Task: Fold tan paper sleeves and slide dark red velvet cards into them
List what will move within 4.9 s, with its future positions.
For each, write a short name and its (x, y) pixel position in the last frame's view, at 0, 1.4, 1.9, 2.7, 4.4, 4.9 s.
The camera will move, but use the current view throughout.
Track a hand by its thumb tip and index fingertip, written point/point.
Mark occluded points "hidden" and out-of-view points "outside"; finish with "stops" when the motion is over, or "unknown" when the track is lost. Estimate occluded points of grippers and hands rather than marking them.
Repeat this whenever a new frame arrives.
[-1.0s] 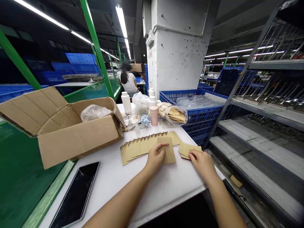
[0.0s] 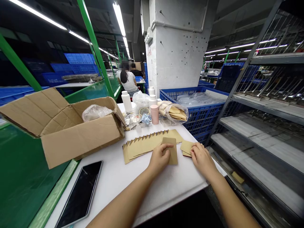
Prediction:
stack of tan-backed velvet cards: (170, 151) (168, 156) (171, 143) (180, 154) (168, 143) (170, 144)
red velvet card with tan back: (188, 148) (171, 142) (179, 148) hidden hidden hidden
red velvet card with tan back: hidden hidden (199, 151) (199, 151) (192, 149) (192, 149)
left hand: (167, 150)/(173, 147) (164, 144)/(166, 146) (176, 151)/(178, 149) (178, 156)/(180, 154) (166, 147)/(163, 136) (167, 149)/(162, 132)
right hand: (193, 152)/(191, 153) (198, 148)/(196, 150) (177, 158)/(176, 155) (185, 157)/(188, 146) (192, 155)/(190, 156) (193, 156)/(191, 157)

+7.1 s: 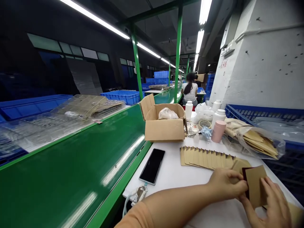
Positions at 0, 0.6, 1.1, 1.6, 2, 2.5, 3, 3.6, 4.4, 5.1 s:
stack of tan-backed velvet cards: (241, 168) (227, 174) (241, 161) (243, 176) (245, 173) (245, 178) (245, 175) (242, 178) (247, 180) (237, 167)
red velvet card with tan back: (255, 185) (235, 161) (249, 172) (241, 173) hidden hidden hidden hidden hidden hidden
red velvet card with tan back: hidden (289, 188) (266, 167) (290, 189) hidden hidden hidden hidden hidden hidden
red velvet card with tan back: hidden hidden outside outside outside outside outside outside outside (295, 201)
left hand: (248, 186)/(248, 183) (227, 159)/(228, 163) (254, 181)/(249, 179) (240, 168)/(237, 173) (243, 170)/(242, 173) (243, 178)/(246, 168) (242, 183)/(243, 165) (247, 183)/(246, 171) (244, 187)/(250, 173) (238, 168)/(223, 146)
right hand: (243, 195)/(265, 180) (289, 201)/(289, 207) (247, 189)/(244, 185) (301, 204)/(291, 193) (242, 188)/(256, 173) (260, 190)/(270, 181) (250, 189)/(265, 175) (251, 188)/(251, 178) (253, 190)/(265, 176) outside/(297, 217)

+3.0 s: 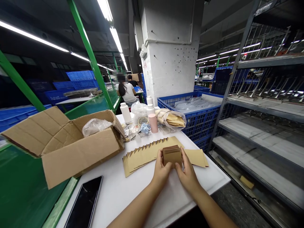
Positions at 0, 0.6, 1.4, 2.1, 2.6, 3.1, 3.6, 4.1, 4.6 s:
stack of tan-backed velvet cards: (172, 156) (172, 159) (174, 159) (167, 152) (169, 152) (173, 152) (171, 152) (172, 161) (176, 158)
red velvet card with tan back: (196, 158) (196, 158) (196, 158) (192, 156) (193, 156) (184, 150) (182, 150) (174, 143) (175, 155)
left hand: (171, 165)/(168, 149) (173, 162)/(172, 151) (173, 166)/(173, 152) (167, 153)/(156, 140) (167, 155)/(164, 142) (179, 162)/(180, 159) (178, 161)/(178, 161) (169, 153)/(169, 154) (172, 155)/(171, 165)
right hand: (177, 163)/(180, 147) (178, 162)/(176, 154) (179, 163)/(181, 148) (203, 166)/(199, 161) (204, 163)/(201, 166) (185, 160)/(182, 162) (175, 164)/(181, 147) (186, 165)/(187, 150) (189, 155)/(188, 146)

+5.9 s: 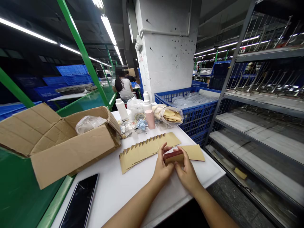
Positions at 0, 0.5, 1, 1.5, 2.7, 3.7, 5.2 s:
stack of tan-backed velvet cards: (173, 157) (173, 155) (164, 147) (166, 148) (164, 145) (166, 149) (173, 155)
red velvet card with tan back: (193, 152) (193, 152) (190, 152) (190, 152) (171, 149) (164, 150) hidden
left hand: (173, 165)/(167, 144) (170, 164)/(172, 151) (164, 150)/(149, 137) (163, 152)/(157, 137) (170, 154)/(171, 155) (169, 152)/(169, 154) (169, 163)/(162, 139)
right hand: (177, 161)/(179, 147) (177, 159)/(176, 151) (194, 159)/(191, 157) (195, 158)/(192, 160) (176, 158)/(175, 160) (170, 164)/(174, 146) (178, 158)/(180, 147)

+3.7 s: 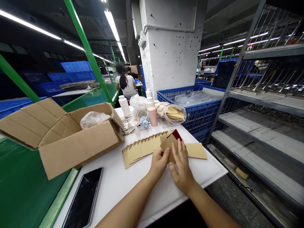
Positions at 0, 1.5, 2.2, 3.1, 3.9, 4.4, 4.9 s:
stack of tan-backed velvet cards: (169, 146) (175, 152) (175, 151) (167, 144) (169, 146) (173, 159) (173, 152)
red velvet card with tan back: (196, 151) (196, 151) (196, 151) (192, 150) (178, 145) (172, 144) (174, 149)
red velvet card with tan back: hidden hidden hidden hidden hidden (196, 146) (179, 138)
left hand: (171, 149)/(172, 151) (172, 160)/(165, 136) (173, 158)/(175, 147) (165, 151)/(161, 136) (176, 152)/(177, 159) (169, 146)/(170, 154) (171, 149)/(173, 151)
right hand: (172, 161)/(177, 143) (180, 155)/(183, 144) (179, 154)/(179, 145) (198, 155)/(195, 156) (181, 158)/(178, 159) (195, 155)/(198, 158) (180, 158)/(186, 146)

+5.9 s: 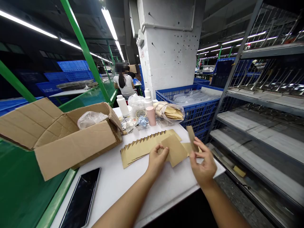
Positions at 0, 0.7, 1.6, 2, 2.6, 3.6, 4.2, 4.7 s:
stack of tan-backed velvet cards: (174, 151) (168, 143) (174, 152) (175, 153) (173, 151) (167, 146) (164, 144) (170, 158)
red velvet card with tan back: (192, 139) (178, 150) hidden hidden hidden hidden hidden hidden
red velvet card with tan back: (188, 149) (188, 149) (188, 149) (188, 149) (188, 149) (190, 149) (174, 143) (171, 145)
left hand: (170, 148)/(165, 151) (169, 149)/(169, 144) (173, 161)/(171, 144) (173, 163)/(173, 146) (172, 154)/(170, 143) (165, 147)/(158, 133) (173, 151)/(174, 156) (168, 147)/(167, 156)
right hand: (191, 154)/(193, 156) (184, 152)/(182, 150) (179, 156)/(180, 144) (179, 157)/(179, 146) (187, 154)/(185, 147) (196, 154)/(194, 155) (178, 154)/(175, 156) (190, 146)/(186, 141)

